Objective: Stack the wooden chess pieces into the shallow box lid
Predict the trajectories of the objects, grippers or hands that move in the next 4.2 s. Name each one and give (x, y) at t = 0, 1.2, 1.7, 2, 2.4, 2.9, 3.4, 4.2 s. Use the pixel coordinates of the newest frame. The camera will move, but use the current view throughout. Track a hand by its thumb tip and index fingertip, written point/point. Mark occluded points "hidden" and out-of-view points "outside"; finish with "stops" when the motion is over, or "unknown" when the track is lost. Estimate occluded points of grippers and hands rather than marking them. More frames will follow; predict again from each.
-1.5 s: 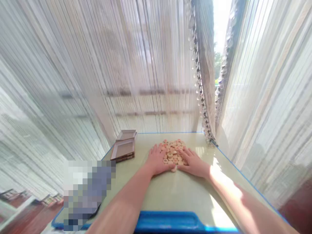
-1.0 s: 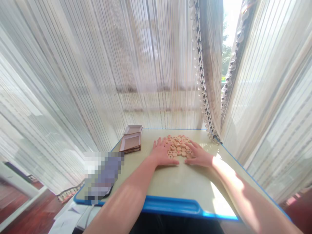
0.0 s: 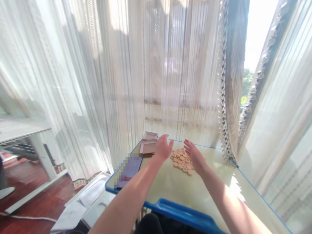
shallow box lid: (148, 148) (153, 150) (149, 149) (150, 144) (157, 146) (193, 190) (201, 188) (201, 188)
left hand: (171, 141)/(168, 137) (143, 148)/(145, 152) (140, 150)/(141, 153) (137, 147)/(138, 150) (147, 144)/(147, 146) (181, 168)/(179, 170) (186, 171)/(185, 172) (186, 170)/(183, 172)
right hand: (188, 144)/(185, 139) (157, 153)/(156, 157) unknown

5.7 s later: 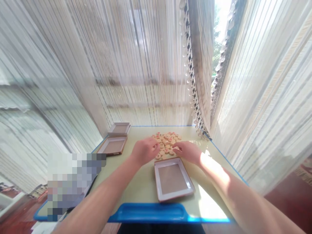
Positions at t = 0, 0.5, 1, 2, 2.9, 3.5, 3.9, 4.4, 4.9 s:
left hand: (156, 145)/(154, 151) (162, 153)/(163, 156) (157, 163)/(157, 163) (157, 146)/(159, 145) (144, 145)/(143, 146) (141, 150)/(144, 148) (150, 146)/(151, 148) (162, 148)/(164, 147) (158, 148)/(160, 149)
right hand: (175, 149)/(173, 149) (172, 153)/(172, 154) (176, 150)/(176, 152) (176, 145)/(174, 142) (176, 147)/(172, 148) (176, 147)/(172, 146) (177, 145)/(172, 141) (182, 144)/(180, 145) (168, 147)/(165, 148)

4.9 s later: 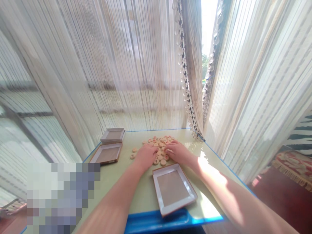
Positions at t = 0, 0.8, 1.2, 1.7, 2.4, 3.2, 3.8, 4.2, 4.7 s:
left hand: (157, 152)/(158, 153) (161, 154)/(165, 155) (159, 149)/(160, 144) (157, 147)/(158, 141) (161, 150)/(164, 152) (162, 151)/(166, 151) (154, 145)/(153, 140) (154, 145)/(153, 146) (151, 145)/(151, 147)
right hand: (166, 151)/(163, 152) (167, 150)/(168, 153) (169, 150)/(168, 151) (166, 151)/(163, 148) (166, 149)/(163, 150) (176, 150)/(170, 152) (180, 146)/(182, 146) (168, 149)/(166, 146) (168, 149)/(166, 150)

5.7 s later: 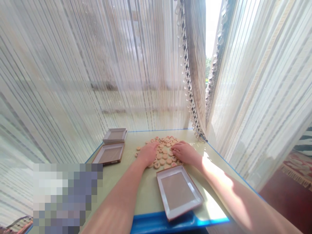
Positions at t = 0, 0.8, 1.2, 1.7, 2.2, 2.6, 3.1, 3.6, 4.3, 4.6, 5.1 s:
left hand: (155, 147)/(158, 144) (150, 146)/(149, 148) (149, 145)/(149, 144) (148, 147)/(153, 145) (142, 145)/(147, 143) (154, 147)/(158, 147) (168, 172)/(169, 170) (171, 168)/(170, 168) (166, 163)/(163, 165) (166, 163)/(163, 165) (162, 169)/(160, 168)
right hand: (174, 150)/(171, 150) (177, 148)/(173, 151) (178, 147)/(173, 145) (157, 140)/(155, 141) (155, 137)/(153, 136) (167, 138)/(164, 136) (188, 146)/(186, 146) (190, 145)/(189, 146) (177, 139)/(174, 139) (174, 138)/(173, 138) (168, 140)/(168, 138)

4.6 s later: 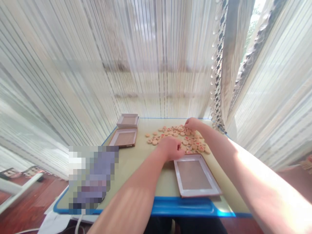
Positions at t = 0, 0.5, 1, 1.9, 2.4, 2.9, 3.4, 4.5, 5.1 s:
round wooden chess piece: (185, 126) (185, 129) (191, 168) (186, 164) (185, 161) (187, 160) (186, 161) (188, 163) (188, 163)
left hand: (180, 151)/(176, 152) (176, 156)/(174, 155) (173, 152)/(170, 152) (174, 152)/(173, 154) (175, 151)/(175, 153) (176, 150)/(174, 152) (175, 150)/(174, 152) (174, 140)/(170, 145) (174, 139)/(171, 143)
right hand: (186, 127)/(185, 127) (182, 128)/(182, 126) (183, 160)/(178, 159) (182, 159)/(177, 160) (181, 157)/(174, 156) stops

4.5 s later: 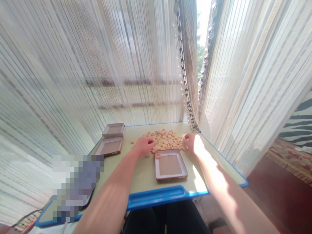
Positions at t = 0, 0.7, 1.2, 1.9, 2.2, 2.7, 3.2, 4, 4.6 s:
left hand: (156, 144)/(154, 148) (156, 142)/(154, 147) (155, 142)/(154, 147) (156, 151)/(155, 154) (157, 153)/(157, 155) (157, 153)/(157, 156) (157, 153)/(157, 156) (153, 147)/(156, 147) (160, 149)/(160, 148)

